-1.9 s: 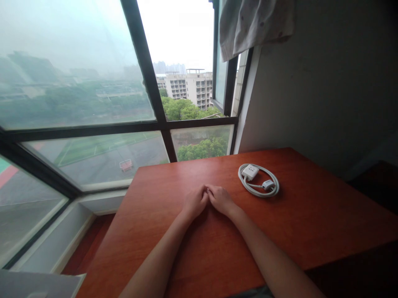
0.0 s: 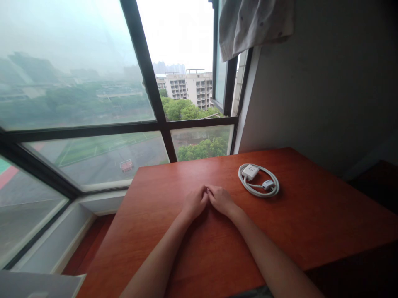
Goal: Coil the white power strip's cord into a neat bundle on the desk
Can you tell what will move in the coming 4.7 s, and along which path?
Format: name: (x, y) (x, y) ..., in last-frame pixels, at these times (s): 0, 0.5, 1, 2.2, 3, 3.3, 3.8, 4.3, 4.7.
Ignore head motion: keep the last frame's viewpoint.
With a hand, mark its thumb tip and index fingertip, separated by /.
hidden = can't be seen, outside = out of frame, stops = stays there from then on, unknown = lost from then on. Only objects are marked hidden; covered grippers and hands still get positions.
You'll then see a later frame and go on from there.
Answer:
white power strip with cord: (251, 172) (251, 172) (251, 172) (251, 172) (251, 172) (251, 172) (252, 172) (224, 175) (201, 185)
left hand: (205, 193)/(208, 194) (205, 193)/(208, 194) (205, 193)/(208, 194) (205, 193)/(208, 194) (205, 195)/(208, 194) (206, 193)/(208, 187) (207, 193)/(209, 189) (201, 190)/(202, 182) (201, 187)/(196, 176)
right hand: (208, 191)/(205, 193) (208, 191)/(205, 192) (208, 191)/(205, 192) (208, 191)/(205, 193) (221, 184)/(219, 181) (248, 176)/(248, 179) (244, 181)/(247, 183) (219, 193)/(220, 190) (206, 194)/(208, 198)

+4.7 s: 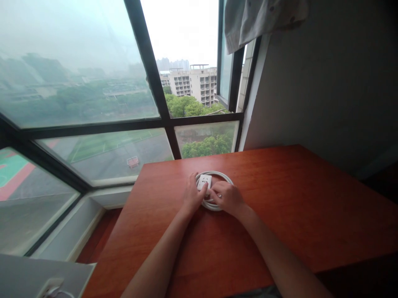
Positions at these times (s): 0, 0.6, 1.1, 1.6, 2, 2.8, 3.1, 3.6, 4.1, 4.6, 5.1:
white power strip with cord: (205, 182) (207, 183) (207, 183) (205, 181) (209, 184) (207, 185) (208, 182) (246, 151) (244, 165) (250, 165) (260, 164)
left hand: (206, 183)/(200, 173) (210, 189)/(205, 174) (209, 189)/(205, 174) (209, 187)/(202, 171) (214, 190)/(214, 185) (198, 186)/(197, 184) (196, 185)/(198, 179) (195, 181)/(194, 174) (193, 182)/(192, 175) (218, 188)/(223, 184) (214, 196)/(215, 197)
right hand: (211, 190)/(213, 195) (229, 181)/(230, 185) (226, 183)/(226, 183) (224, 182)/(226, 180) (225, 180)/(226, 179) (224, 181)/(221, 180) (206, 207)/(209, 207) (262, 160)/(256, 162) (261, 170)/(259, 173) (243, 172)/(238, 167) (251, 164)/(248, 161)

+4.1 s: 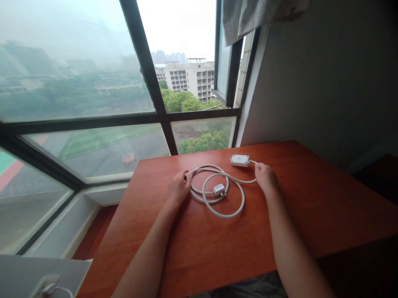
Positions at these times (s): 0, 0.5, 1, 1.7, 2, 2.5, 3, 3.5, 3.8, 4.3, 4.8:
white power strip with cord: (240, 161) (247, 160) (256, 159) (282, 171) (283, 170) (281, 169) (277, 169) (266, 164) (267, 165) stops
left hand: (189, 178)/(189, 172) (214, 183)/(219, 180) (210, 191)/(211, 192) (206, 187)/(210, 187) (209, 192)/(212, 190) (192, 184)/(191, 176) (200, 175)/(199, 166) (208, 187)/(210, 179) (205, 194)/(210, 196) (159, 163)/(160, 161) (130, 171)/(131, 175)
right hand: (256, 166)/(254, 169) (239, 168)/(234, 163) (247, 159)/(244, 157) (249, 160)/(247, 158) (231, 172)/(227, 171) (227, 176)/(223, 173) (217, 179)/(216, 180) (223, 171)/(219, 172) (231, 166)/(227, 166) (231, 170)/(228, 161) (241, 167)/(237, 160)

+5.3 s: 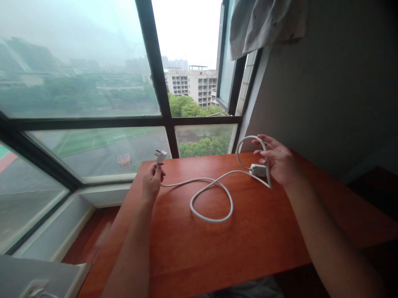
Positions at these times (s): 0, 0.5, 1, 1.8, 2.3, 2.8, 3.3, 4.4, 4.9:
white power strip with cord: (259, 171) (243, 173) (242, 192) (243, 189) (211, 186) (211, 189) (212, 175) (212, 172) (208, 178)
left hand: (161, 166)/(164, 166) (166, 169)/(169, 169) (167, 169)/(169, 169) (200, 172)/(200, 173) (213, 188)/(214, 188) (194, 172)/(197, 173) (180, 169)/(180, 169) (227, 214)/(217, 216) (204, 179)/(196, 168)
right hand: (261, 153)/(259, 138) (247, 193)/(240, 171) (209, 236)/(201, 230) (242, 160)/(240, 158) (210, 189)/(202, 180) (219, 186)/(214, 187) (266, 165)/(266, 165) (225, 171)/(226, 168) (237, 178)/(225, 177)

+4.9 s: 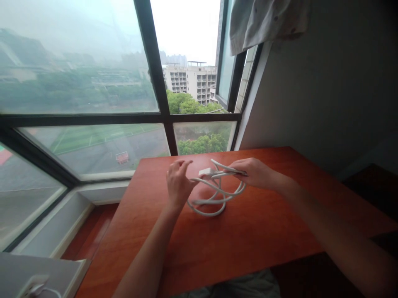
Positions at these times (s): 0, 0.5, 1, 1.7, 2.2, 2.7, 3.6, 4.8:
white power strip with cord: (206, 175) (209, 179) (204, 193) (190, 190) (185, 184) (197, 201) (193, 198) (199, 190)
left hand: (203, 176)/(194, 165) (198, 171)/(195, 162) (208, 187)/(215, 167) (185, 165)/(186, 166) (171, 166)/(172, 167) (195, 170)/(196, 171) (190, 170)/(190, 171) (198, 177)/(198, 167)
right hand: (235, 175)/(223, 174) (234, 191)/(227, 195) (225, 183)/(223, 192) (203, 162)/(199, 146) (216, 213)/(207, 215) (213, 181)/(205, 181) (220, 181)/(214, 179) (217, 179)/(218, 175)

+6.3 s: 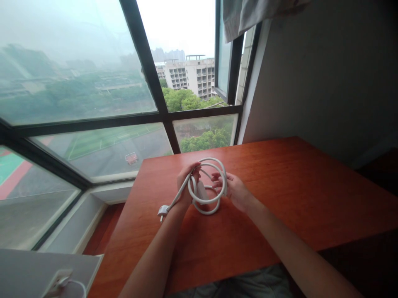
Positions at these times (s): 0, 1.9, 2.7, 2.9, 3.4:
white power strip with cord: (201, 191) (203, 189) (213, 179) (213, 175) (209, 183)
left hand: (200, 170)/(199, 165) (192, 181)/(194, 181) (202, 177)/(202, 183) (202, 182)/(201, 187) (211, 200)/(211, 202)
right hand: (218, 176)/(215, 175) (204, 196)/(200, 182) (221, 178)/(214, 161) (221, 171)/(211, 158) (214, 177)/(208, 171)

